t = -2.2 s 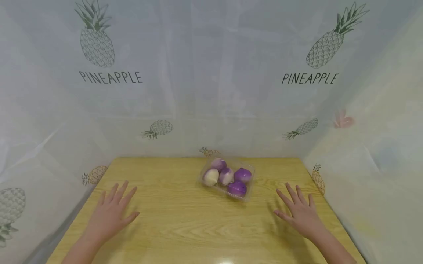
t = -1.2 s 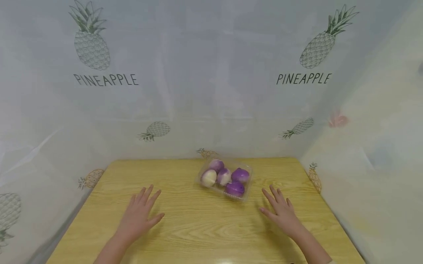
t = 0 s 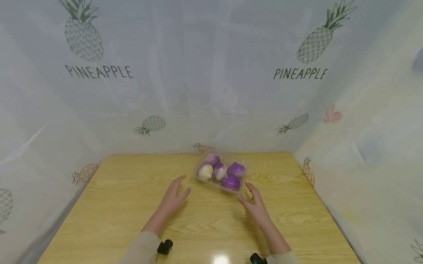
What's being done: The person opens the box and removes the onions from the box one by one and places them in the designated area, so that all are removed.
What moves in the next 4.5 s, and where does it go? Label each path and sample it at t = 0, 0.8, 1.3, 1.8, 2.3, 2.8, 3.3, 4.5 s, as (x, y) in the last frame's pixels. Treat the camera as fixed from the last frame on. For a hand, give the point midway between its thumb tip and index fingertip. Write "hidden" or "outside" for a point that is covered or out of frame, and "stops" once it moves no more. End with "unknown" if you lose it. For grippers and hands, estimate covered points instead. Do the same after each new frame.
clear plastic clamshell box: (221, 175) (222, 174) (220, 175) (218, 178) (219, 183) (222, 187) (224, 192) (225, 191)
purple and white onion: (220, 172) (220, 172) (220, 172) (217, 177) (218, 182) (220, 186) (222, 191) (225, 192)
deep purple onion: (231, 184) (231, 184) (231, 184) (230, 187) (232, 192) (236, 195) (239, 197) (242, 196)
left hand: (187, 184) (194, 179) (193, 182) (188, 188) (185, 194) (188, 205) (194, 211) (202, 216)
right hand: (244, 192) (240, 193) (240, 194) (240, 197) (242, 199) (248, 202) (252, 203) (250, 206)

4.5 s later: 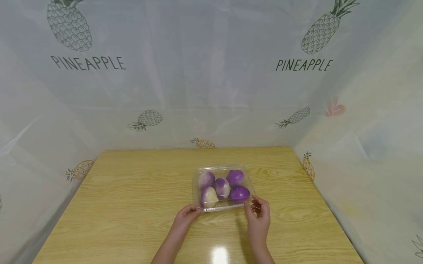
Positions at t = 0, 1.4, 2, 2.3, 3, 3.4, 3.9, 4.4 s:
right hand: (250, 204) (205, 222) (204, 223) (205, 223) (205, 220) (205, 219) (202, 219) (200, 218)

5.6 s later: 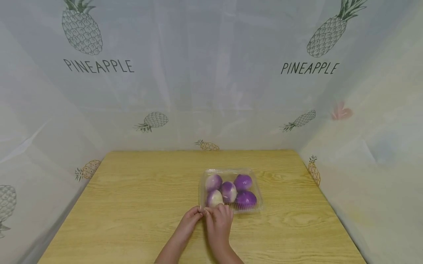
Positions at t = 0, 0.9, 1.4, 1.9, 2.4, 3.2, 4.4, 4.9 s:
clear plastic clamshell box: (231, 191) (227, 191) (216, 192) (205, 194) (195, 194) (190, 191) stops
purple and white onion: (229, 192) (226, 192) (215, 192) (203, 194) (195, 194) (190, 191) stops
deep purple onion: (246, 200) (243, 200) (232, 201) (220, 202) (211, 203) (205, 199) stops
left hand: (205, 217) (202, 215) (189, 216) (175, 217) (166, 217) (161, 214) stops
right hand: (204, 214) (207, 216) (217, 216) (222, 217) (224, 217) (220, 215) (219, 210) (218, 206)

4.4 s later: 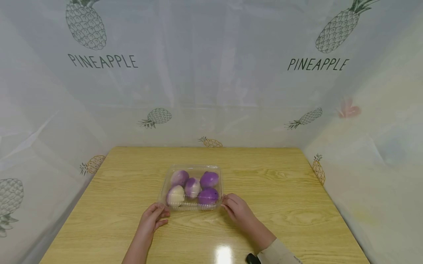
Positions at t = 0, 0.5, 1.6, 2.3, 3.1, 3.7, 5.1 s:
right hand: (222, 208) (222, 204) (227, 175) (226, 153) (225, 146) (217, 157) (195, 187)

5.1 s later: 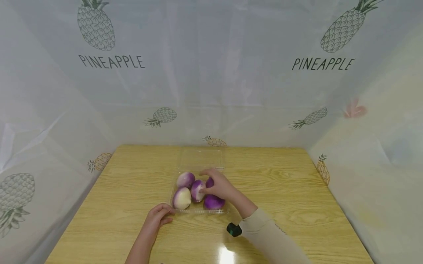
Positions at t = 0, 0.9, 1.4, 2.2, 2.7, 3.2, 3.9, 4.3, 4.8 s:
clear plastic clamshell box: (200, 191) (199, 191) (199, 190) (196, 189) (188, 190) stops
purple and white onion: (198, 191) (199, 191) (199, 188) (216, 173) (229, 171) (236, 171) (236, 174) stops
left hand: (170, 213) (171, 212) (171, 212) (166, 211) (156, 212) stops
right hand: (199, 185) (196, 195) (196, 191) (216, 174) (228, 171) (233, 170) (235, 174) stops

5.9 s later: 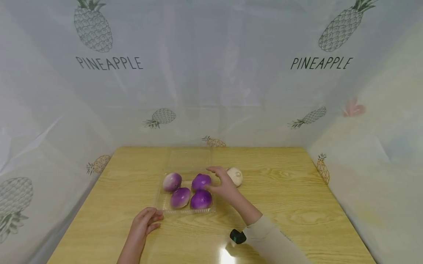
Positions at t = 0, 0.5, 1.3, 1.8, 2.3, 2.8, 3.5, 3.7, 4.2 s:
deep purple onion: (202, 199) (202, 199) (200, 201) (199, 203) (199, 202) (198, 199) (212, 187) (218, 183) (235, 176)
right hand: (206, 180) (200, 197) (198, 203) (198, 206) (197, 206) (196, 204) (211, 189) (217, 186) (235, 178)

